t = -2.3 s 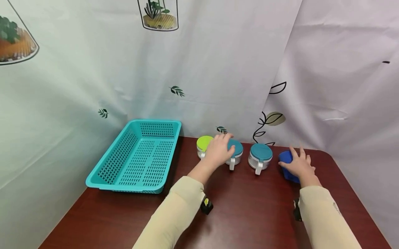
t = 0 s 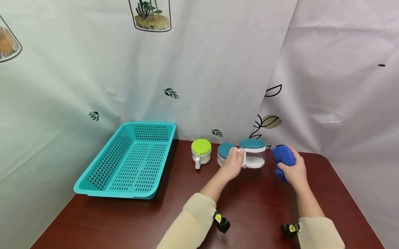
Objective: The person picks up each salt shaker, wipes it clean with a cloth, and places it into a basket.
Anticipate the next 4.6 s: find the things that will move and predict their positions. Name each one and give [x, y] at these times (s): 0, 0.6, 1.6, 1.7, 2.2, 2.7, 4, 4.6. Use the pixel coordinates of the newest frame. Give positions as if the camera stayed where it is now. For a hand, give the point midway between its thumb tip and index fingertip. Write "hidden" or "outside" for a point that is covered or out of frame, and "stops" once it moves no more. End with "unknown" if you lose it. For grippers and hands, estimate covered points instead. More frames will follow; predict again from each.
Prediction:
clear salt shaker with teal lid: [253, 153] [224, 146] [221, 150] [220, 151] [215, 151] [210, 145] [208, 143] [213, 137]
blue cloth: [284, 160] [248, 154] [238, 166] [237, 166] [229, 164] [226, 156] [218, 157] [213, 157]
left hand: [241, 154] [207, 146] [204, 152] [203, 154] [199, 151] [197, 146] stops
right hand: [285, 155] [249, 149] [244, 151] [242, 153] [234, 152] [230, 149] [215, 155] [211, 158]

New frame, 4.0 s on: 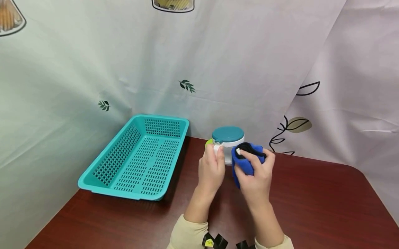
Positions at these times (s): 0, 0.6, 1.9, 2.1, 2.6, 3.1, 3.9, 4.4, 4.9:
clear salt shaker with teal lid: [228, 144] [235, 138] [233, 139] [235, 139] [236, 136] [236, 138] [237, 138] [225, 142] [225, 147]
blue cloth: [247, 163] [244, 163] [258, 154] [256, 154] [248, 156] [255, 155] [262, 154] [250, 160] [246, 165]
left hand: [218, 149] [219, 147] [222, 143] [225, 143] [224, 144] [220, 140] [216, 137] [201, 137] [201, 144]
right hand: [236, 158] [233, 162] [248, 149] [245, 150] [238, 152] [246, 151] [259, 148] [246, 154] [233, 165]

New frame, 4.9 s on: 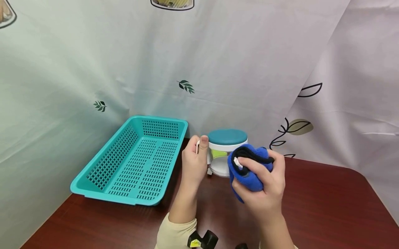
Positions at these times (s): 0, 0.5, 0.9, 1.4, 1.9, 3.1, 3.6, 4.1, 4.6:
blue cloth: [249, 169] [266, 164] [267, 167] [263, 170] [250, 171] [265, 165] [266, 168] [252, 170] [267, 164]
right hand: [236, 169] [260, 156] [256, 162] [253, 165] [240, 169] [257, 160] [258, 163] [242, 169] [260, 156]

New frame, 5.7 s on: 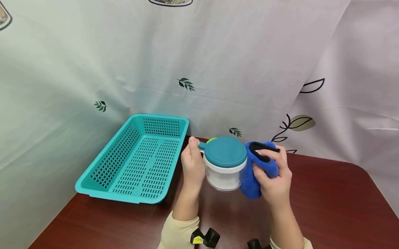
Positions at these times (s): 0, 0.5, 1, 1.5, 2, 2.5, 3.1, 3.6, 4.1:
clear salt shaker with teal lid: [225, 163] [244, 162] [247, 167] [243, 168] [245, 173] [251, 193] [257, 196] [256, 194] [263, 199]
blue cloth: [258, 167] [275, 176] [280, 180] [274, 185] [275, 175] [273, 177] [263, 168] [255, 166] [255, 168]
left hand: [193, 147] [218, 157] [223, 166] [218, 167] [221, 172] [226, 184] [233, 188] [232, 188] [238, 191]
right hand: [254, 160] [273, 166] [278, 165] [273, 166] [269, 158] [265, 161] [245, 166] [242, 169] [241, 164]

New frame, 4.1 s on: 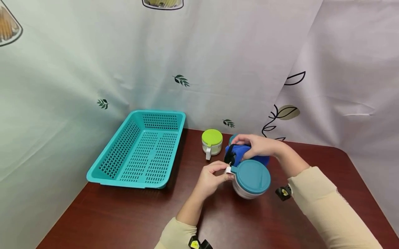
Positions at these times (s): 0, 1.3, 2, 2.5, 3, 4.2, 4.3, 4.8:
clear salt shaker with teal lid: [252, 179] [243, 179] [246, 179] [243, 179] [241, 175] [247, 180] [245, 178] [227, 158]
blue cloth: [246, 154] [247, 155] [251, 155] [253, 157] [247, 151] [245, 155] [247, 155] [251, 166]
left hand: [231, 174] [223, 173] [226, 174] [222, 173] [221, 170] [226, 173] [224, 172] [208, 158]
right hand: [234, 152] [237, 152] [240, 152] [240, 154] [237, 145] [236, 154] [237, 152] [250, 149]

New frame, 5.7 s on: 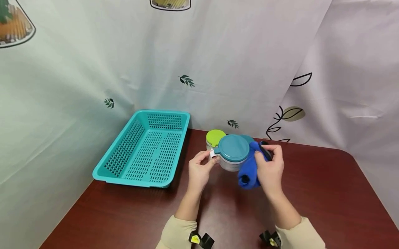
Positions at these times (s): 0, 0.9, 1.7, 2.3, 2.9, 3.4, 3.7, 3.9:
clear salt shaker with teal lid: [234, 152] [241, 151] [234, 151] [252, 177] [249, 182] [253, 187] [254, 181] [252, 179]
blue cloth: [252, 166] [262, 159] [255, 161] [250, 152] [251, 158] [249, 160] [247, 155] [245, 153]
left hand: [215, 156] [225, 158] [218, 159] [229, 176] [225, 179] [230, 180] [232, 174] [229, 173]
right hand: [260, 148] [271, 152] [260, 147] [247, 144] [250, 157] [248, 159] [242, 154] [242, 151]

